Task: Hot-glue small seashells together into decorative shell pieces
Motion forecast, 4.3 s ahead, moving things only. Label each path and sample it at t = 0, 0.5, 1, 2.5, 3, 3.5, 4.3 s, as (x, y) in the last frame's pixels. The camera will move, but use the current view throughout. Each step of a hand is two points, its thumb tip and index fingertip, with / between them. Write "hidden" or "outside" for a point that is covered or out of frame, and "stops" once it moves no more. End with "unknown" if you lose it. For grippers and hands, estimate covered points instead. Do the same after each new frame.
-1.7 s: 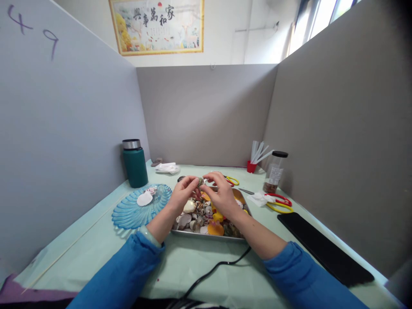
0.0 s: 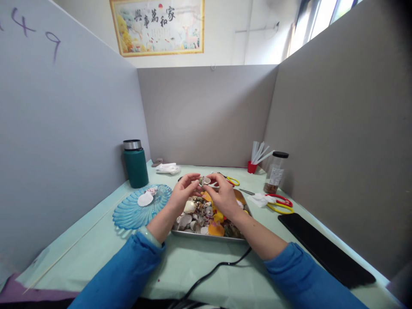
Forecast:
black smartphone: (321, 246) (321, 246) (321, 246) (321, 246) (315, 241) (291, 242) (281, 252)
left hand: (200, 182)/(200, 176) (205, 188)/(206, 179) (204, 186)/(204, 178) (207, 188)/(203, 180) stops
right hand: (206, 185)/(206, 181) (209, 187)/(206, 182) (208, 185)/(205, 179) (214, 181)/(215, 174) (305, 246)/(311, 224) (291, 251)/(296, 225) (327, 264)/(306, 242)

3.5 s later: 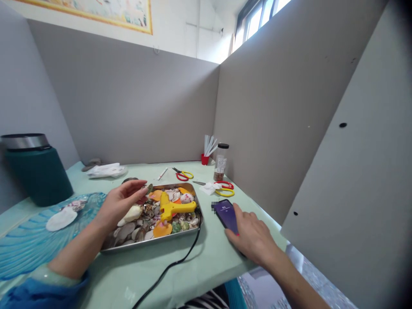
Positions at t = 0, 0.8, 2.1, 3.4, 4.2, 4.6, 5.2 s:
small green and white seashell piece: (150, 188) (150, 189) (173, 168) (170, 173) stops
black smartphone: (230, 221) (225, 229) stops
left hand: (150, 189)/(148, 183) (152, 189)/(148, 184) (172, 170)/(171, 165) (171, 173)/(168, 172) (168, 175)/(167, 174) stops
right hand: (229, 229)/(233, 206) (249, 232)/(237, 219) (180, 174)/(176, 167) (172, 177)/(170, 175) stops

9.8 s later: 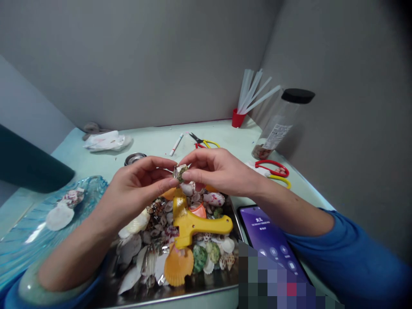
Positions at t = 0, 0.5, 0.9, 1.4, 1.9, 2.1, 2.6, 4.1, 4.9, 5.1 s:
small green and white seashell piece: (180, 173) (182, 174) (182, 175) (181, 174) (179, 177) (177, 178) (193, 181) (172, 184) stops
left hand: (177, 181)/(177, 166) (178, 180)/(177, 167) (178, 180)/(177, 168) (179, 181)/(179, 165) (78, 212)/(89, 207) (102, 209)/(102, 213) unknown
right hand: (184, 176)/(178, 171) (184, 179)/(179, 173) (185, 179)/(181, 175) (185, 177)/(178, 172) (181, 179)/(178, 174) (181, 181)/(178, 175) (189, 187)/(194, 167) (176, 185)/(169, 184) stops

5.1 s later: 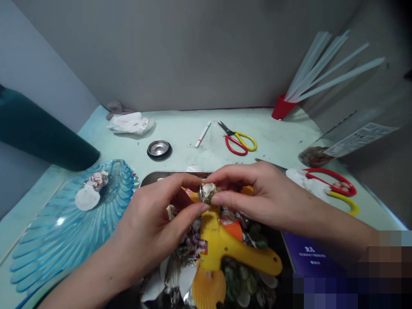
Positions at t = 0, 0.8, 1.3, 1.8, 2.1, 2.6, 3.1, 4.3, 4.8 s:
small green and white seashell piece: (207, 192) (206, 191) (205, 193) (203, 197) (204, 196) (203, 190) (200, 190) (196, 190) (199, 192)
left hand: (203, 205)/(206, 187) (201, 203)/(203, 184) (199, 203)/(203, 183) (196, 208)/(200, 187) (194, 206)/(201, 190) (198, 203)/(202, 181) (202, 203)/(204, 180) (199, 195)/(208, 173) (203, 200)/(210, 174)
right hand: (215, 197)/(203, 191) (214, 195)/(202, 187) (212, 200)/(200, 189) (211, 205)/(203, 197) (214, 204)/(204, 197) (212, 198)/(204, 187) (214, 199)/(209, 182) (212, 195)/(216, 201) (213, 197)/(219, 206)

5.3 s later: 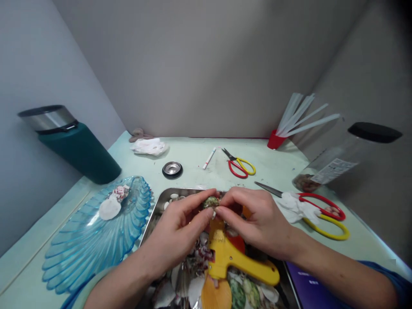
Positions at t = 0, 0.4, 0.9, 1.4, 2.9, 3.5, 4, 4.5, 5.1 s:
small green and white seashell piece: (211, 204) (210, 202) (214, 206) (215, 210) (221, 209) stops
left hand: (214, 210)/(217, 191) (216, 207)/(219, 191) (222, 213)/(220, 195) (220, 218)/(219, 199) (215, 218)/(226, 198) (216, 217)/(223, 201) (214, 218)/(224, 202) (214, 215)/(221, 199) (215, 217)/(219, 200)
right hand: (222, 208)/(225, 216) (221, 207)/(222, 211) (223, 207)/(226, 208) (224, 211)/(229, 212) (226, 215)/(219, 211) (225, 215)/(217, 212) (226, 216)/(222, 216) (224, 213)/(218, 209) (224, 213)/(217, 208)

